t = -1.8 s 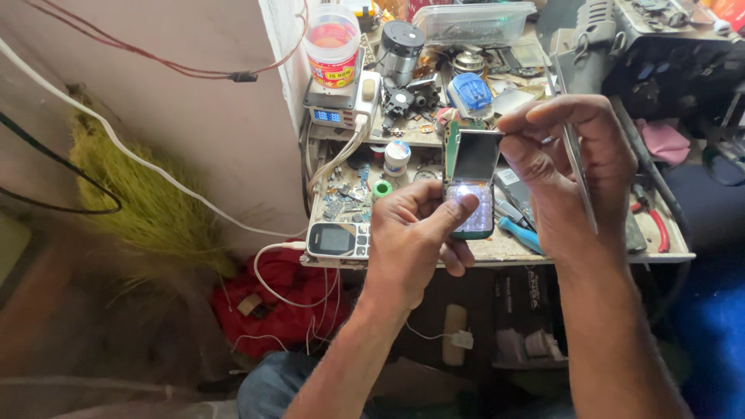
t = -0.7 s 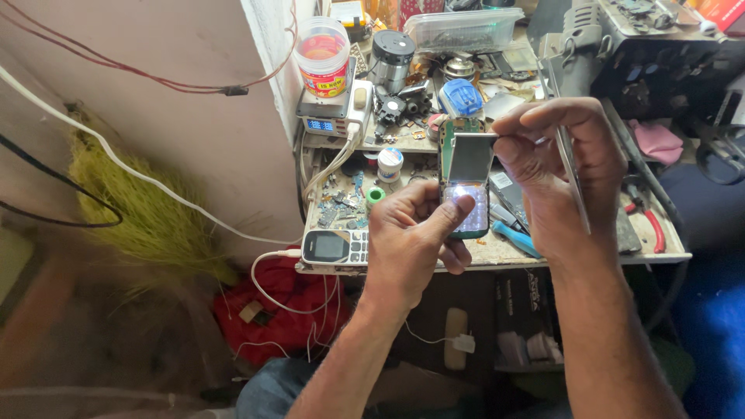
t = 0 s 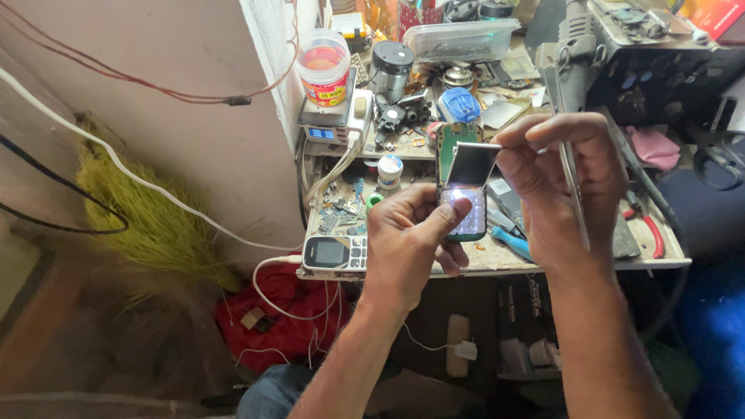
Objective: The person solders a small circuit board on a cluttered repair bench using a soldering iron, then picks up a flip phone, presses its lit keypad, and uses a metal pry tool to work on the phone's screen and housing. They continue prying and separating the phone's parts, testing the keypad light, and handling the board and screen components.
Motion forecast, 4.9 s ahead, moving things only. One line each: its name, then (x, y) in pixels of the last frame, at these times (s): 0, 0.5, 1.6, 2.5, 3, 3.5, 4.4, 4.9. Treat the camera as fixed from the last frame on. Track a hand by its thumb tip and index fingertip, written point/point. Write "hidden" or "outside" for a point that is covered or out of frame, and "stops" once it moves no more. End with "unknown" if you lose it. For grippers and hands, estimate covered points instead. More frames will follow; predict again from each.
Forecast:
opened green keypad phone with loose screen: (463, 186) (464, 182) (468, 173) stops
metal tweezers: (574, 189) (570, 187) (563, 164) (574, 171) (578, 171) (575, 166) (569, 166) (562, 167)
left hand: (461, 202)/(466, 205) (464, 197)/(468, 198) (467, 183)/(467, 191) (462, 180)/(465, 188) (467, 177)/(465, 186) (468, 175)/(466, 185) (468, 180)/(465, 188) (463, 181)/(463, 186)
right hand: (503, 159)/(535, 144) (503, 156)/(534, 142) (499, 138)/(526, 113) (504, 146)/(539, 129) (507, 144)/(541, 126) (507, 136)/(541, 120) (502, 138)/(535, 127) (500, 144)/(525, 122)

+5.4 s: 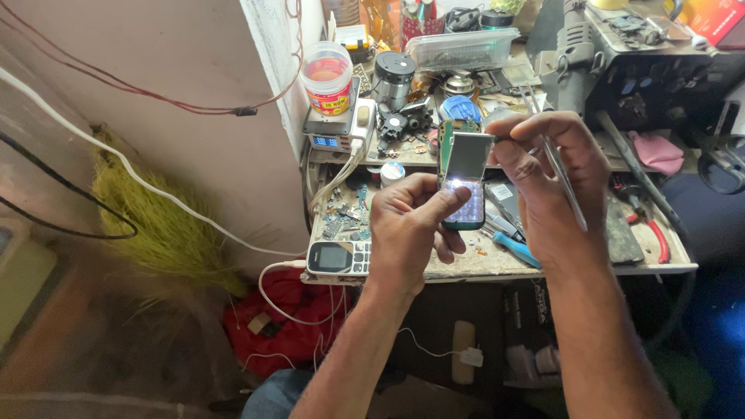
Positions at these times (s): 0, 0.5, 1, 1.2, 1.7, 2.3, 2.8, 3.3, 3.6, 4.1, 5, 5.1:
metal tweezers: (561, 175) (563, 171) (568, 157) (571, 157) (566, 155) (558, 169) (559, 171) (556, 174) (565, 176) (569, 175) stops
right hand: (502, 150)/(518, 135) (504, 148)/(518, 135) (508, 127)/(527, 116) (510, 127)/(531, 108) (507, 128)/(525, 113) (501, 143)/(518, 127) (500, 145)/(517, 130) (497, 151)/(515, 136) (509, 149)/(527, 135) (510, 147)/(529, 132) (511, 141)/(526, 128) (513, 139)/(529, 128)

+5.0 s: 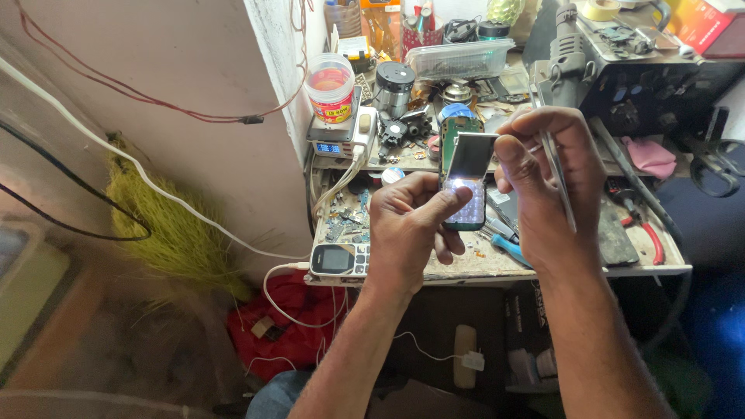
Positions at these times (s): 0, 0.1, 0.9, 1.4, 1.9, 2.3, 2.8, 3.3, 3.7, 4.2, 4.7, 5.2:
opened green keypad phone with loose screen: (463, 177) (464, 177) (462, 185) (446, 227) (450, 251) (448, 253) (449, 254) (452, 257) (451, 249) (466, 192) (486, 148) (485, 132)
metal tweezers: (556, 175) (558, 175) (543, 172) (578, 266) (537, 292) (542, 293) (537, 299) (497, 261) (509, 252) (568, 202) (604, 157) (589, 128)
left hand: (463, 189)/(464, 195) (464, 189)/(465, 195) (461, 198)/(464, 202) (446, 249)/(447, 240) (450, 270)/(453, 263) (448, 269)/(451, 268) (450, 271)/(452, 268) (453, 275)/(456, 274) (452, 267)/(453, 266) (464, 203)/(467, 208) (482, 158)/(481, 174) (480, 141)/(484, 151)
right hand: (504, 148)/(519, 136) (506, 146)/(522, 135) (493, 146)/(505, 128) (547, 249)/(520, 224) (486, 281)/(488, 276) (491, 281)/(489, 277) (483, 284)/(483, 279) (468, 245)/(466, 232) (469, 231)/(472, 218) (501, 162)/(509, 144) (533, 114)/(538, 88) (521, 88)/(530, 68)

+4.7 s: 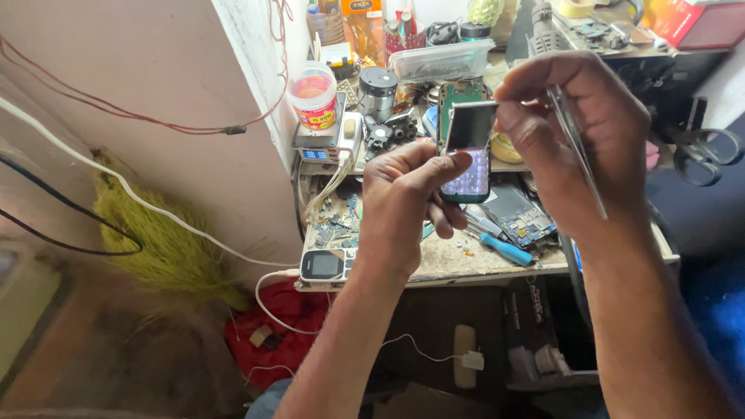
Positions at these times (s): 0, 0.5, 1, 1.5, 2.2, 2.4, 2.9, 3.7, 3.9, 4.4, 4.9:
opened green keypad phone with loose screen: (464, 145) (463, 130) (460, 127) (386, 87) (354, 25) (359, 22) (359, 16) (361, 11) (360, 12) (366, 21) (383, 44)
metal tweezers: (579, 149) (563, 120) (568, 121) (467, 58) outside outside outside outside outside outside (460, 12)
left hand: (461, 155)/(462, 172) (460, 138)/(465, 148) (456, 135)/(461, 145) (368, 93)/(388, 97) (346, 32)/(358, 38) (354, 25)/(363, 33) (355, 19)/(361, 27) (354, 17)/(364, 25) (355, 18)/(363, 27) (362, 28)/(369, 38) (381, 52)/(385, 64)
right hand: (507, 109)/(510, 84) (495, 84)/(503, 63) (498, 88)/(504, 69) (415, 42)/(412, 24) outside outside outside outside outside outside (404, 1)/outside

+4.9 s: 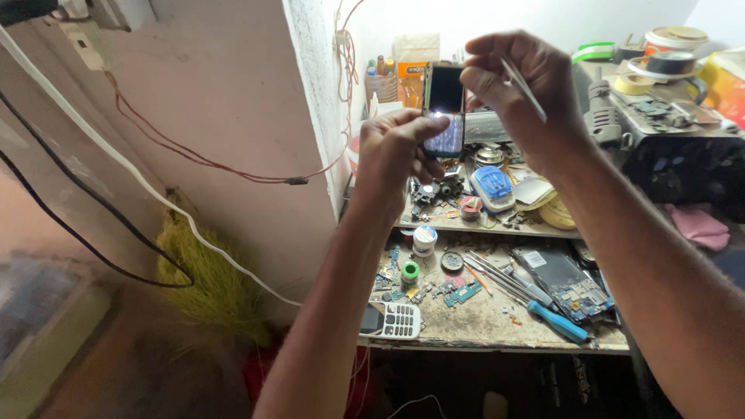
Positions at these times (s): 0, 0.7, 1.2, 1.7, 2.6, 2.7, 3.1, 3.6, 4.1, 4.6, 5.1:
opened green keypad phone with loose screen: (443, 111) (500, 299) (489, 308) (489, 295) (492, 281) (490, 280) (443, 259) (448, 267) (475, 292) (481, 304) (485, 307)
metal tweezers: (523, 87) (596, 318) (544, 326) (572, 314) (579, 301) (576, 297) (523, 273) (535, 277) (564, 285) (552, 293) (567, 300)
left hand: (441, 119)/(444, 128) (500, 319)/(504, 316) (490, 326)/(492, 323) (490, 311)/(493, 310) (490, 294)/(493, 295) (487, 292)/(491, 293) (440, 268)/(444, 281) (448, 274)/(452, 284) (472, 300)/(477, 307) (479, 312)/(481, 319) (484, 318)/(487, 321)
right hand: (468, 74)/(468, 53) (550, 283)/(548, 263) (509, 297)/(505, 281) (522, 283)/(522, 266) (524, 262)/(522, 246) (519, 260)/(518, 241) (471, 239)/(466, 223) (478, 244)/(473, 228) (516, 258)/(505, 246) (511, 277)/(504, 259) (523, 279)/(524, 259)

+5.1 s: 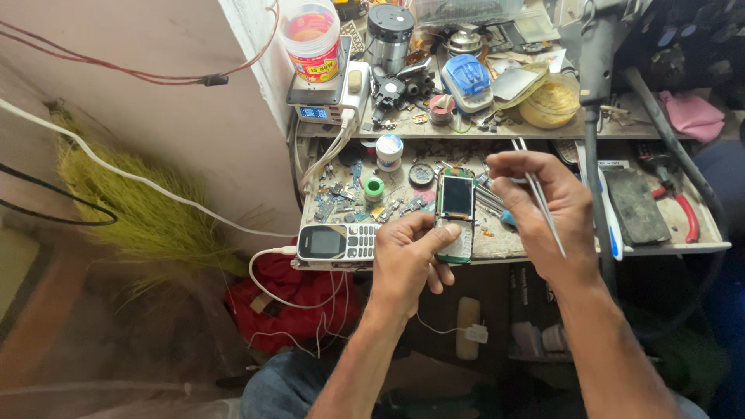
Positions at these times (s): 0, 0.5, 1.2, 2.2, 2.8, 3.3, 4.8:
opened green keypad phone with loose screen: (455, 216) (461, 221) (471, 211) (475, 204) (463, 227) (464, 226) (469, 231)
metal tweezers: (540, 201) (537, 257) (523, 267) (531, 274) (563, 275) (577, 300) (521, 271)
left hand: (454, 228)/(457, 230) (460, 234)/(464, 234) (472, 251)/(455, 188) (473, 222)/(475, 211) (464, 250)/(459, 206) (469, 248)/(462, 206) (477, 247)/(476, 198)
right hand: (496, 184)/(498, 161) (489, 233)/(495, 205) (480, 238)/(498, 209) (500, 228)/(503, 208) (532, 247)/(536, 230) (548, 251)/(546, 227) (500, 241)/(508, 227)

